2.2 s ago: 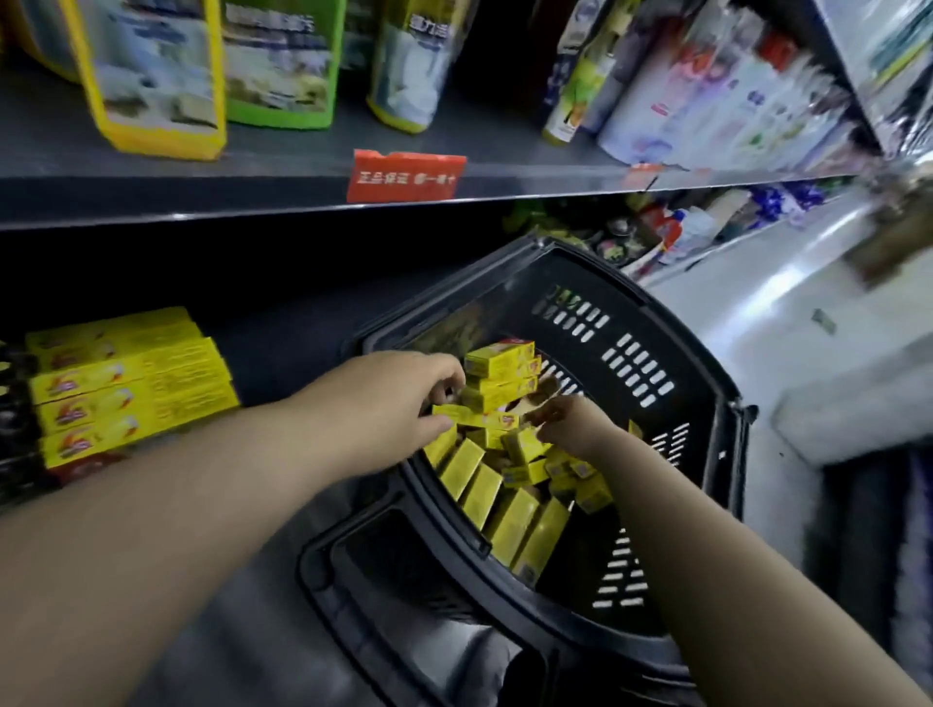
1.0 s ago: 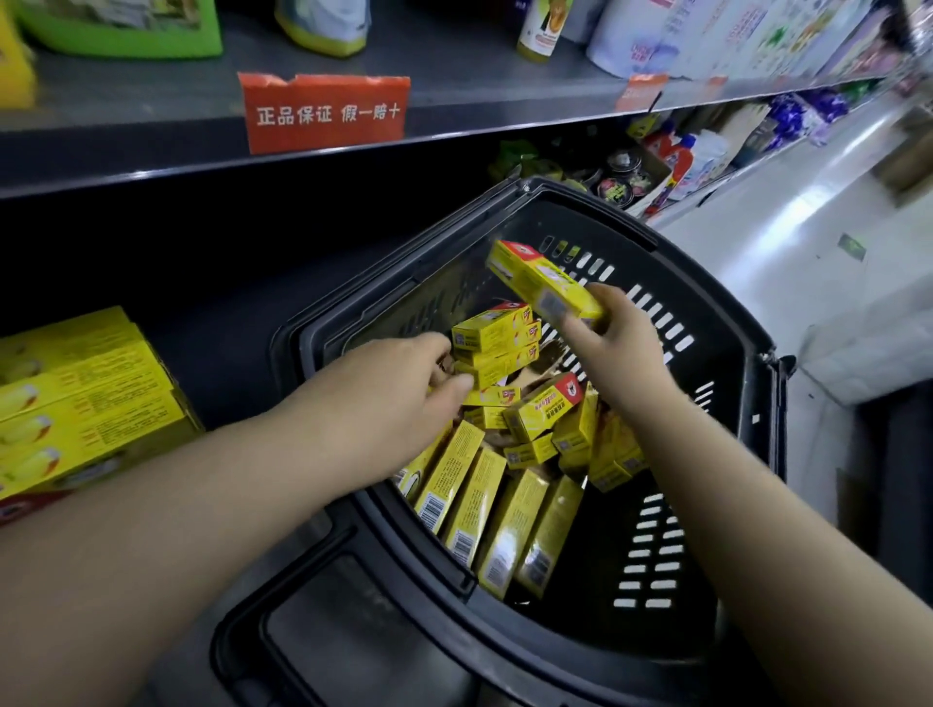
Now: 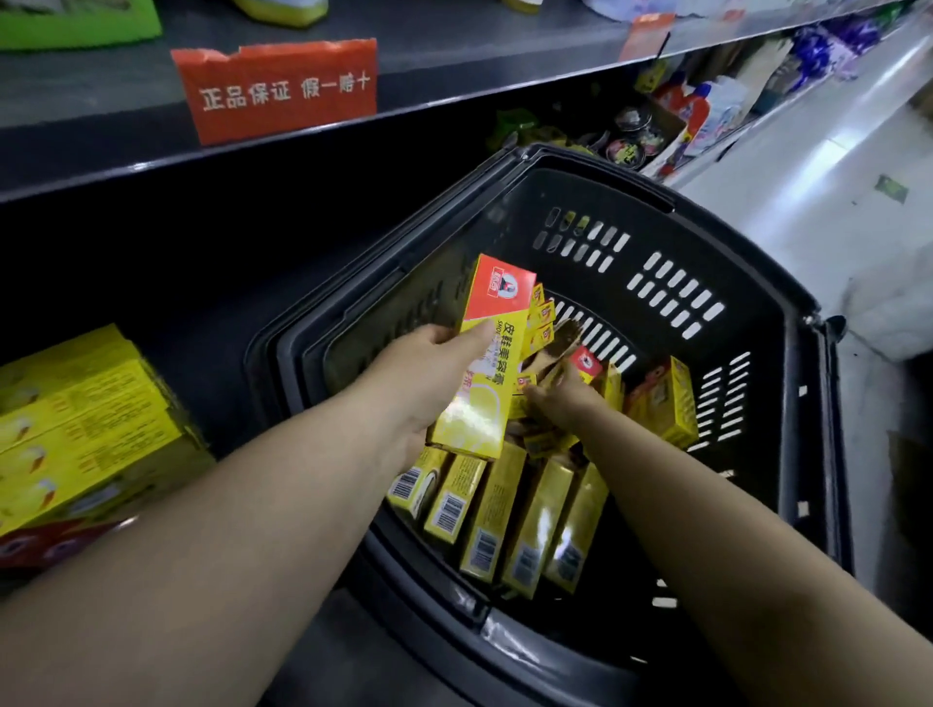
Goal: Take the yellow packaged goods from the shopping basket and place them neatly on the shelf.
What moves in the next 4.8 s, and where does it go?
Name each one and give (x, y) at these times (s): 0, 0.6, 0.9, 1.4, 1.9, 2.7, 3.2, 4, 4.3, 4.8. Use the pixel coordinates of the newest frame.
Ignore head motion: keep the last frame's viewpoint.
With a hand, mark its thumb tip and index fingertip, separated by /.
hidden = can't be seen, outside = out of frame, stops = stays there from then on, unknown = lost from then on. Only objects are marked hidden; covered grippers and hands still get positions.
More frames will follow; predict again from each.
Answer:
yellow shoe polish box: (485, 357) (479, 360) (460, 364) (455, 365) (458, 368) (455, 381) (437, 371) outside outside outside
yellow shoe polish box: (577, 372) (536, 313) (505, 329) (539, 332) (508, 362) (505, 383) (501, 367) outside outside outside
yellow shoe polish box: hidden hidden hidden hidden hidden (541, 373) (544, 266) outside outside (36, 388)
left hand: (495, 325)/(492, 342) (500, 304)/(533, 343) (501, 304)/(511, 331) (499, 305)/(494, 333) (521, 319)/(516, 348) (515, 345)/(508, 363) (504, 309)/(516, 325) outside outside outside
right hand: (523, 385)/(569, 357) (565, 356)/(500, 332) (482, 377)/(473, 340) (538, 334)/(504, 344) (511, 319)/(482, 331) (556, 385)/(543, 348) (548, 386)/(590, 357) outside (31, 369)/outside (64, 391)/(65, 354)

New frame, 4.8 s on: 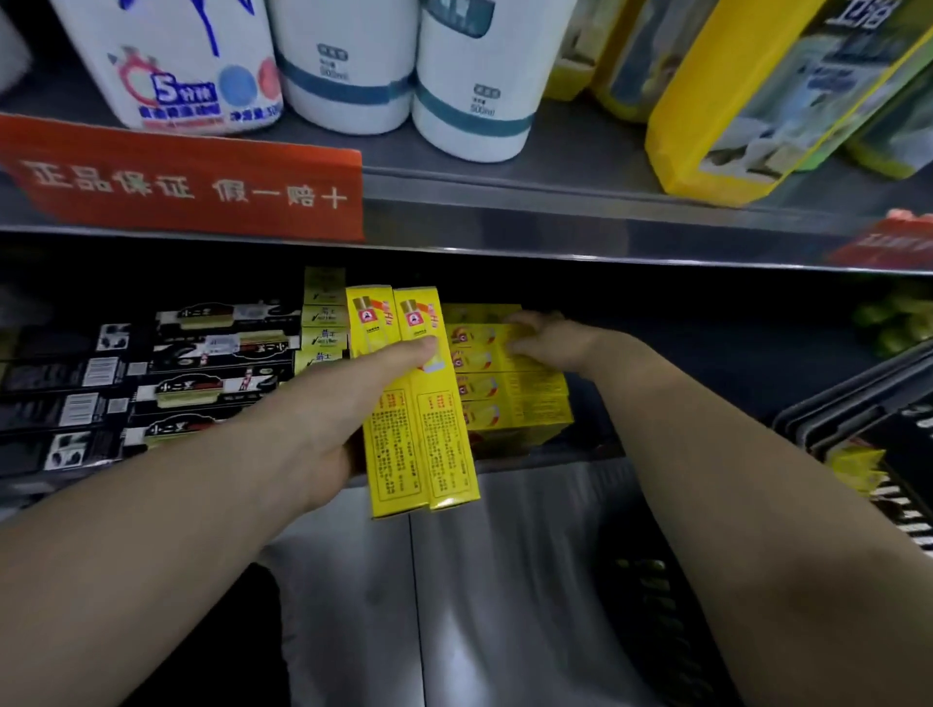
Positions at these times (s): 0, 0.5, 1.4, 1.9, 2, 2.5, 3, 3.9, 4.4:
yellow shoe polish box: (385, 399) (396, 392) (389, 373) (412, 382) (420, 381) (472, 385) (503, 276) (472, 293) (508, 300)
yellow shoe polish box: (436, 396) (447, 387) (492, 290) (480, 312) stops
left hand: (431, 341)/(437, 361) (443, 335)/(447, 358) (425, 300)/(411, 342) (402, 296)/(416, 338) (407, 301)/(422, 340) (457, 322)/(476, 350) (450, 377)/(445, 328) (475, 395)/(471, 325) (605, 427)/(601, 363)
right hand: (502, 346)/(499, 316) (486, 309)/(489, 308) (506, 306)/(506, 261) (485, 322)/(478, 291) (489, 323)/(487, 288) (483, 392)/(484, 349) (516, 288)/(522, 243) (479, 295)/(471, 269) (599, 372)/(584, 348)

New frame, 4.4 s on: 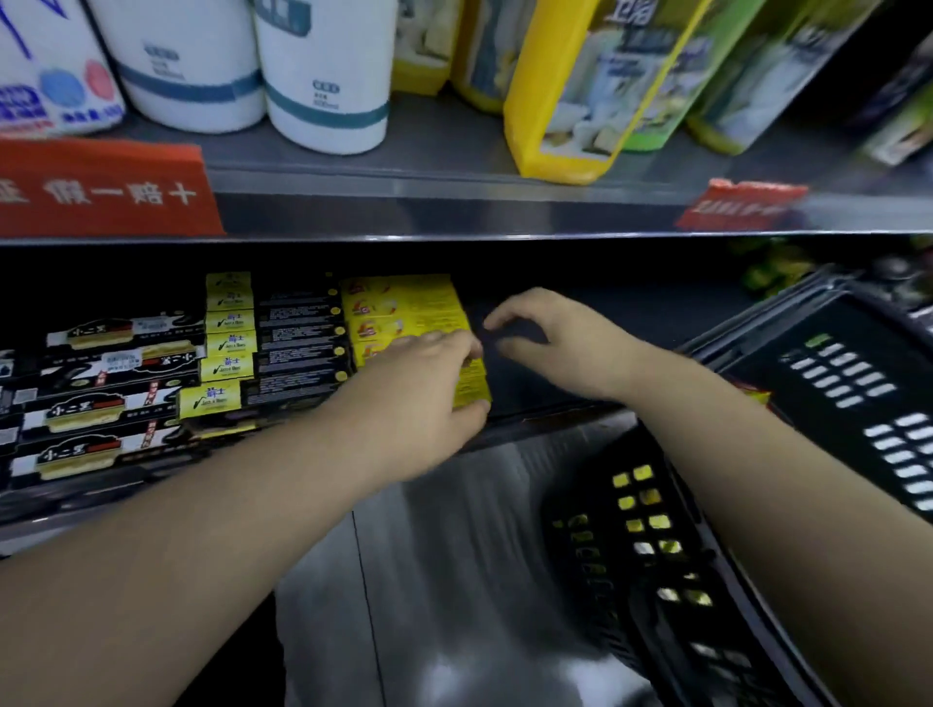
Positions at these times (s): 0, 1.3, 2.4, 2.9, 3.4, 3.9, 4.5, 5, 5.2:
yellow shoe polish box: hidden (822, 501) (757, 487) (757, 482) (768, 464) (762, 463) (755, 473) (776, 439) (672, 431)
yellow shoe polish box: hidden hidden (841, 543) (801, 523) (826, 461) (807, 467) (801, 482) (837, 442) (736, 435)
yellow shoe polish box: hidden hidden hidden hidden (893, 509) (893, 509) (828, 513) outside outside
left hand: (496, 392)/(492, 336) (786, 508)/(779, 485) (783, 468)/(769, 443) (773, 461)/(767, 466) (795, 424)/(804, 453) (819, 458)/(795, 462) (813, 471)/(784, 468) (885, 440)/(808, 433) (785, 435)/(705, 399)
right hand: (498, 346)/(485, 326) (812, 521)/(865, 511) (783, 547)/(839, 551) (812, 524)/(821, 535) (842, 511)/(840, 440) (769, 488)/(765, 482) (766, 521)/(773, 533) (832, 490)/(814, 465) (759, 491)/(768, 455)

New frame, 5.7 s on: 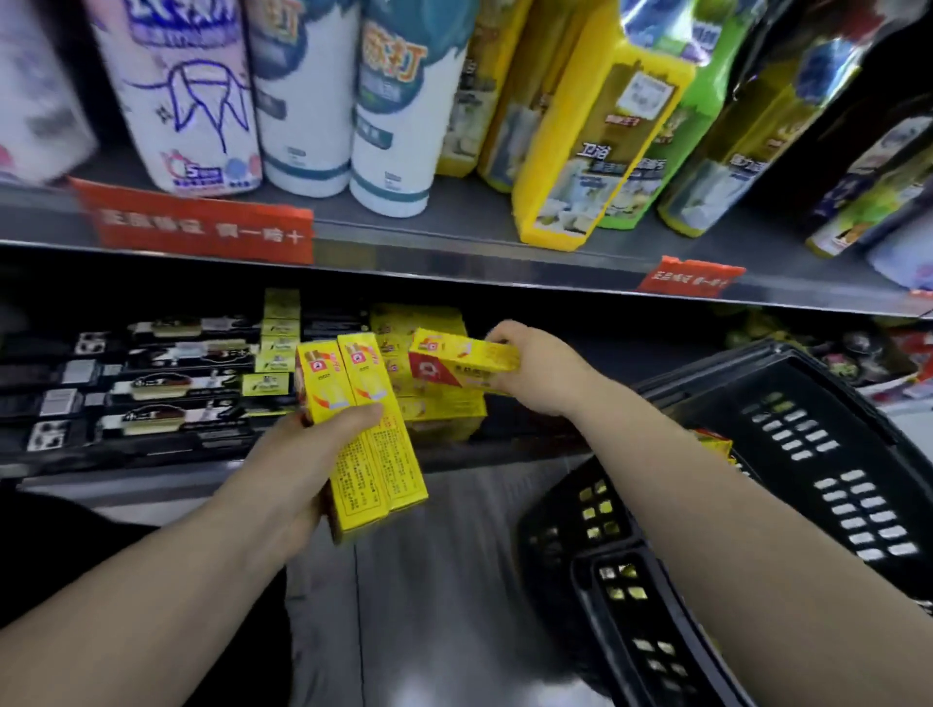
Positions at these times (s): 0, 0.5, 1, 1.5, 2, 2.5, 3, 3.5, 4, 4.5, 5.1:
yellow shoe polish box: (340, 437) (292, 422) (320, 421) (342, 419) (343, 413) (345, 415) (344, 411) (353, 393) (442, 318) (424, 344) (470, 349)
yellow shoe polish box: (383, 421) (337, 413) (366, 416) (385, 410) (439, 365) (429, 356) (431, 362) stops
yellow shoe polish box: (464, 360) (428, 388) (427, 395) (433, 391) stops
left hand: (385, 408)/(380, 405) (338, 397)/(329, 396) (362, 398)/(343, 391) (381, 393)/(360, 387) (369, 370)/(359, 372) (363, 371)/(347, 374) (364, 372)/(347, 378) (382, 366)/(381, 376) (384, 395)/(374, 372) (391, 390)/(393, 375) (632, 437)/(644, 424)
right hand: (481, 377)/(483, 342) (458, 401)/(444, 369) (451, 413)/(439, 379) (439, 367)/(412, 346) (436, 376)/(446, 359) (442, 364)/(430, 343) (443, 409)/(426, 347) (364, 447)/(358, 361) (465, 328)/(461, 294) (427, 363)/(435, 331) (629, 409)/(624, 389)

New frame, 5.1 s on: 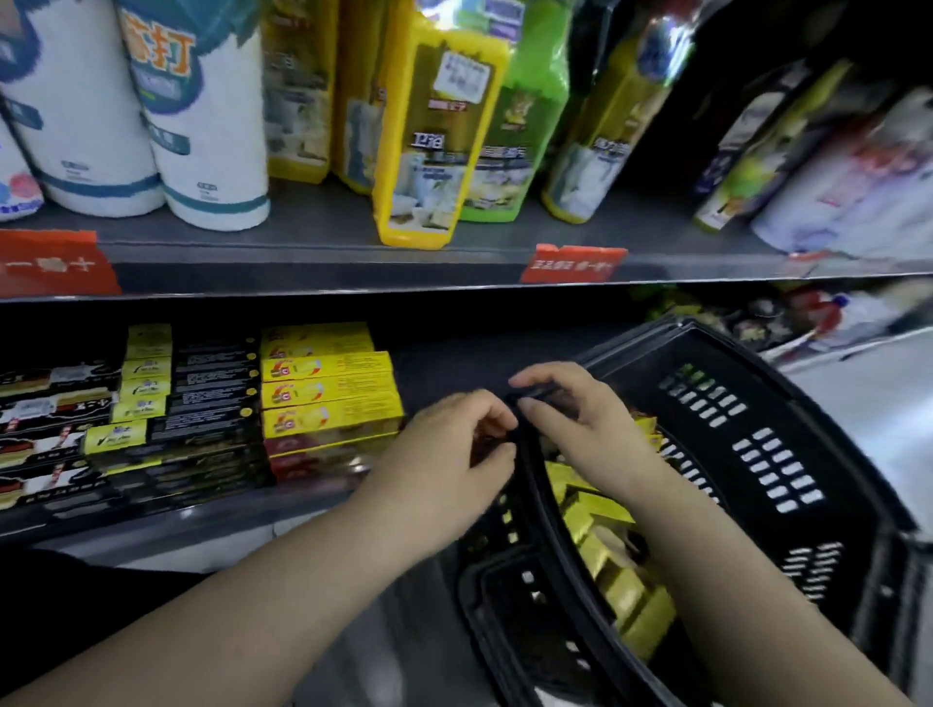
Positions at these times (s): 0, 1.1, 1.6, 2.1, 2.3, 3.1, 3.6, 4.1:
yellow shoe polish box: hidden (688, 541) (701, 497) (620, 444) (605, 444) (608, 445) (626, 438) (596, 444)
yellow shoe polish box: hidden (665, 484) (665, 484) (641, 499) (634, 503) (653, 484) (658, 451) (625, 464)
yellow shoe polish box: hidden (643, 469) (643, 469) (643, 469) (643, 469) hidden hidden (621, 488)
left hand: (513, 437)/(523, 421) (645, 463)/(652, 459) (641, 462)/(638, 455) (638, 435)/(615, 440) (623, 436)/(592, 432) (624, 433)/(597, 429) (675, 433)/(645, 446) (633, 457)/(603, 435)
right hand: (519, 405)/(508, 385) (653, 555)/(692, 561) (683, 517)/(680, 512) (654, 454)/(637, 464) (639, 501)/(639, 497) (645, 467)/(663, 487) (662, 432)/(630, 431) (628, 486)/(627, 497)

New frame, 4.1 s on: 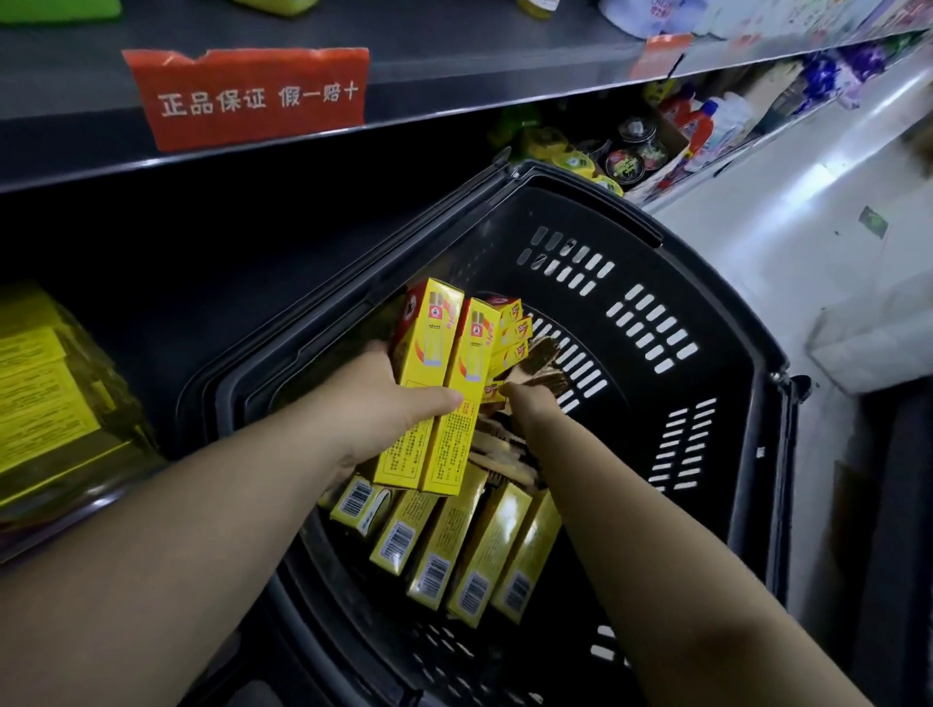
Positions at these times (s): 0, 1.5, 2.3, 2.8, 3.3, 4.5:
yellow shoe polish box: (417, 382) outside outside outside outside outside
yellow shoe polish box: (461, 396) outside outside outside outside outside
yellow shoe polish box: (496, 392) outside outside outside outside outside
left hand: (463, 390)/(429, 363) outside outside outside outside outside
right hand: (500, 390)/(505, 399) outside outside outside outside outside

